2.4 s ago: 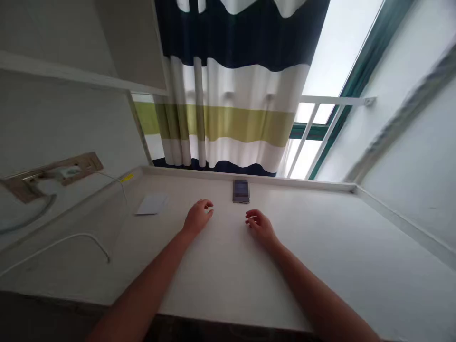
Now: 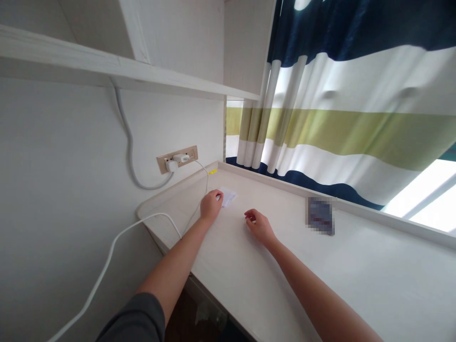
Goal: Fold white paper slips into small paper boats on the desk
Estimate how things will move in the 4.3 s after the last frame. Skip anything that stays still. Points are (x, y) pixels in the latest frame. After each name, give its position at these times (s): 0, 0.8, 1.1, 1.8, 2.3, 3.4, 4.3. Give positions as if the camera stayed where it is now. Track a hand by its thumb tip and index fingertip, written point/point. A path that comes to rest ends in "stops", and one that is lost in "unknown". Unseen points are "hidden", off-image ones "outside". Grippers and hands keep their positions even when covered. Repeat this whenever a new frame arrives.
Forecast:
white paper slip: (225, 198) (330, 228) (365, 243) (355, 252) (360, 261) stops
left hand: (221, 196)/(223, 196) (311, 218)/(305, 208) (340, 244)/(328, 234) (326, 239)/(321, 238) (336, 245)/(329, 241) (338, 248)/(333, 232) (341, 255)/(333, 249)
right hand: (248, 220)/(244, 217) (339, 231)/(340, 233) (368, 253)/(366, 252) (357, 256)/(350, 255) (360, 259)/(353, 252) (357, 259)/(352, 255) (354, 258)/(343, 252)

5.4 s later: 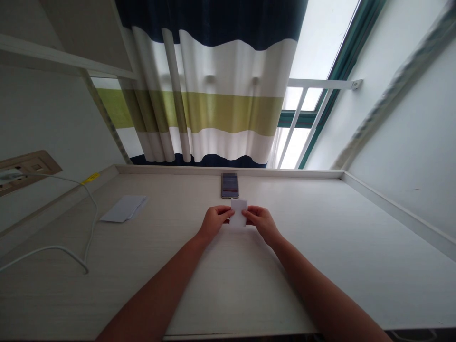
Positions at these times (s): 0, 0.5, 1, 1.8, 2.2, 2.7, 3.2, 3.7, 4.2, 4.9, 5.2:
right hand: (241, 211)/(241, 212) (243, 209)/(243, 212) (240, 211)/(244, 215) (238, 215)/(241, 216) (238, 216)/(241, 216) (244, 209)/(246, 211) (247, 206)/(248, 208) (249, 204)/(249, 205) (247, 206)/(247, 204) (247, 210)/(247, 207) (247, 209)/(243, 206)

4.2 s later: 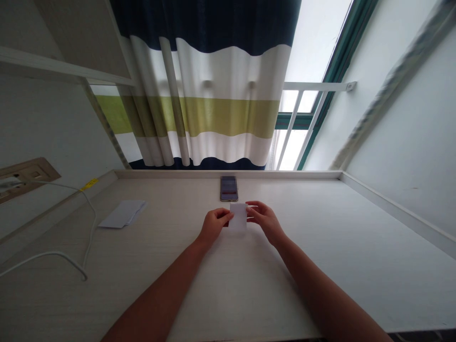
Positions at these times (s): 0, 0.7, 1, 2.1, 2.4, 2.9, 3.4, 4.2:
left hand: (236, 215)/(234, 216) (236, 212)/(235, 206) (234, 212)/(235, 208) (237, 216)/(237, 208) (237, 217)/(236, 208) (237, 216)/(236, 215) (238, 216)/(236, 218) (239, 216)/(236, 219)
right hand: (246, 209)/(246, 206) (246, 213)/(246, 210) (246, 211)/(242, 209) (242, 216)/(241, 209) (242, 217)/(241, 209) (240, 216)/(239, 209) (241, 213)/(240, 215) (241, 213)/(242, 217)

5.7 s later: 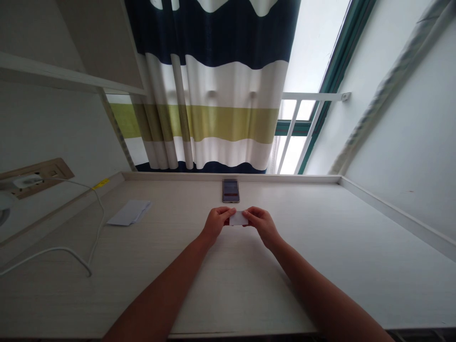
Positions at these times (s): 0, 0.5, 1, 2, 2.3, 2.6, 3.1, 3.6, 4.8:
white paper slip: (239, 218) (240, 217) (239, 215) (241, 220) (242, 224) (242, 226) (240, 225) (236, 224) (230, 222)
left hand: (238, 209)/(237, 216) (237, 211)/(239, 209) (238, 212)/(239, 209) (235, 212)/(239, 216) (240, 218)/(240, 218) (240, 218)/(238, 221) (237, 214)/(237, 217) (234, 212)/(233, 219) (232, 209)/(235, 214)
right hand: (243, 212)/(243, 216) (246, 209)/(243, 214) (245, 210)/(240, 210) (245, 213)/(242, 213) (242, 215)/(242, 216) (241, 216)/(241, 217) (240, 216)/(241, 217) (240, 217)/(239, 217) (238, 223)/(231, 221)

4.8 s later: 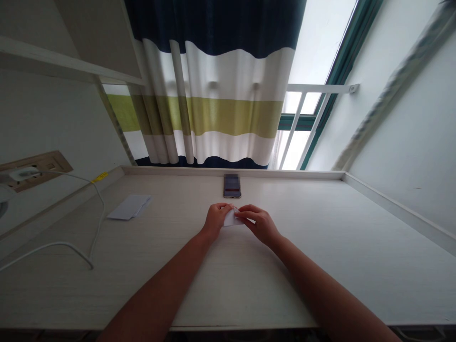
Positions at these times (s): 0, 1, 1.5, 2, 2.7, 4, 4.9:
white paper slip: (232, 218) (239, 213) (241, 214) (239, 212) (236, 209) (244, 217) (244, 219)
left hand: (234, 205)/(236, 209) (242, 216)/(241, 203) (246, 216)/(244, 215) (243, 213)/(241, 212) (240, 209)/(237, 207) (242, 209)/(240, 209) (246, 212)/(244, 211)
right hand: (240, 218)/(233, 216) (243, 208)/(242, 209) (244, 208)/(245, 211) (243, 208)/(244, 211) (242, 209)/(243, 212) (246, 207)/(248, 211) (244, 211)/(245, 213)

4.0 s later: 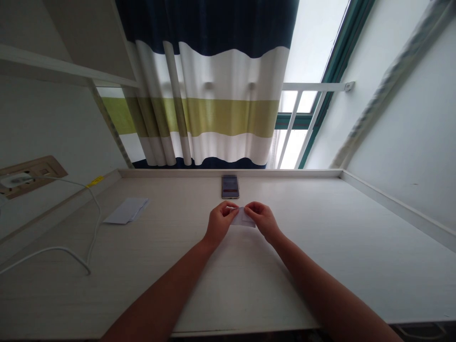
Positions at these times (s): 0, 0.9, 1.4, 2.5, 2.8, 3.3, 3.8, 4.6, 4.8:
left hand: (240, 210)/(238, 210) (244, 213)/(242, 212) (243, 214)/(241, 213) (244, 216)/(242, 219) (244, 213)/(242, 217) (243, 211)/(240, 215) (246, 216)/(244, 221) stops

